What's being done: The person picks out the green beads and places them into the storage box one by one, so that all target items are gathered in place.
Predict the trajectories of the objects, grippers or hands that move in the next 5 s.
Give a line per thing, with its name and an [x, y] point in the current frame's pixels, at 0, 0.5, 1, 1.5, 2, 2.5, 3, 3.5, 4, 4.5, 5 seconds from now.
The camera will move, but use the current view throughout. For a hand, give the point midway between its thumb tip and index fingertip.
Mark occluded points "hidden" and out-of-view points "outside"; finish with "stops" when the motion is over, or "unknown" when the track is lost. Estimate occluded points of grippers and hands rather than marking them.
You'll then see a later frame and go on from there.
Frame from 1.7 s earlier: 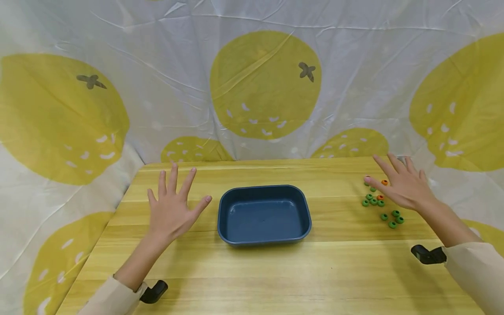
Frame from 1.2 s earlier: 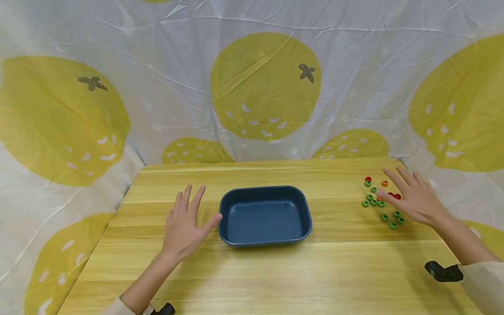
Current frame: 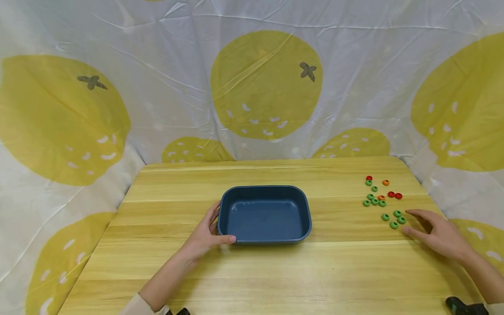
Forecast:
green bead: [402, 220] [400, 219] [402, 216] [392, 208] [375, 201] [353, 192] [338, 186] [318, 182] [297, 180] [275, 181] [256, 185]
right hand: [400, 220] [396, 221] [396, 217] [386, 209] [369, 203] [349, 195] [333, 188] [313, 184] [291, 184] [270, 184] [250, 188]

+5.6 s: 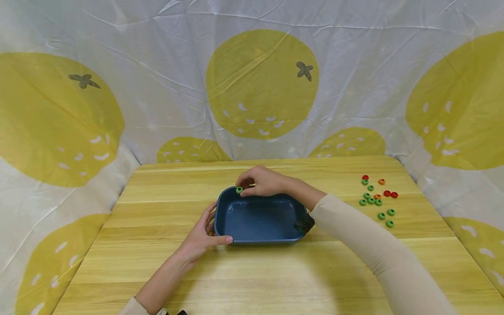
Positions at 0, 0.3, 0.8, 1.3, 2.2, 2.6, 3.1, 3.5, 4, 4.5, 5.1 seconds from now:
green bead: [239, 190] [240, 205] stops
green bead: [391, 212] [391, 212] [391, 212] [391, 212] [391, 212] [391, 212] [391, 212] [391, 212] [391, 212] [390, 213] [380, 200]
right hand: [233, 192] [236, 191] [254, 185] [277, 182] [318, 182] [336, 185] [361, 189] [377, 194] [388, 211] [383, 215] [374, 201]

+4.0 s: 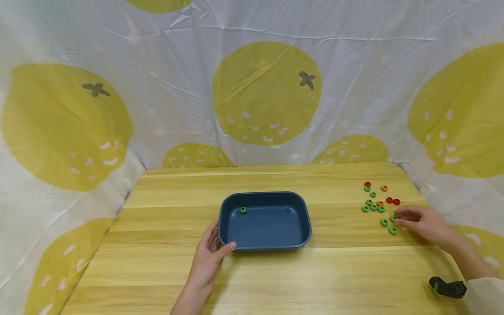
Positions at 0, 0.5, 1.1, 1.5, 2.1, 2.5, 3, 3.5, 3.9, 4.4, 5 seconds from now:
green bead: [393, 219] [393, 219] [383, 207] [358, 198] [333, 187] [317, 183] [302, 181] [285, 183] [271, 186] [252, 194] [238, 214]
right hand: [391, 218] [387, 221] [377, 207] [354, 200] [328, 190] [312, 186] [296, 183] [279, 186] [265, 190] [246, 198] [230, 205]

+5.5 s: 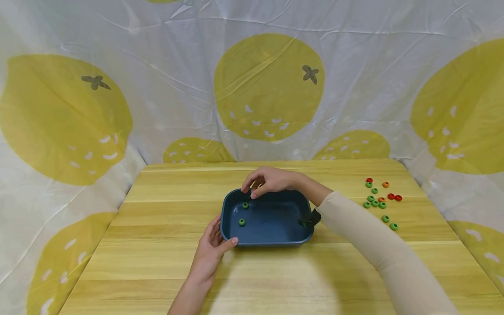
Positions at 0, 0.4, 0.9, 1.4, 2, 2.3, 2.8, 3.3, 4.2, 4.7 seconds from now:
right hand: [242, 194] [253, 189] [274, 184] [293, 180] [310, 181] [318, 182] [330, 193] [348, 197] [388, 213] [389, 224]

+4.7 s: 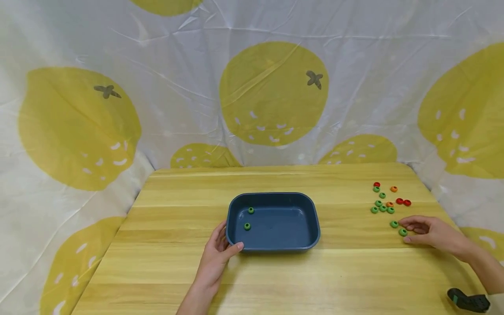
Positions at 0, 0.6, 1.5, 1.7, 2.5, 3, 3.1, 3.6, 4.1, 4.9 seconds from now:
green bead: [403, 232] [400, 227] [388, 214] [383, 209] [353, 197] [338, 194] [335, 192] [320, 189] [304, 188] [272, 189]
right hand: [397, 230] [393, 230] [381, 217] [375, 212] [347, 201] [333, 198] [330, 196] [315, 193] [299, 191] [266, 193]

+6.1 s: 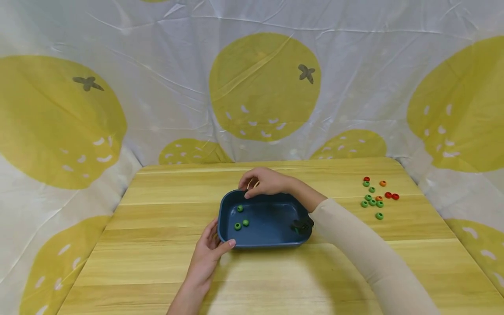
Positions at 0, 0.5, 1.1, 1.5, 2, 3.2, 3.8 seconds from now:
right hand: [237, 193] [250, 191] [272, 188] [291, 185] [315, 187] [358, 198] [376, 210]

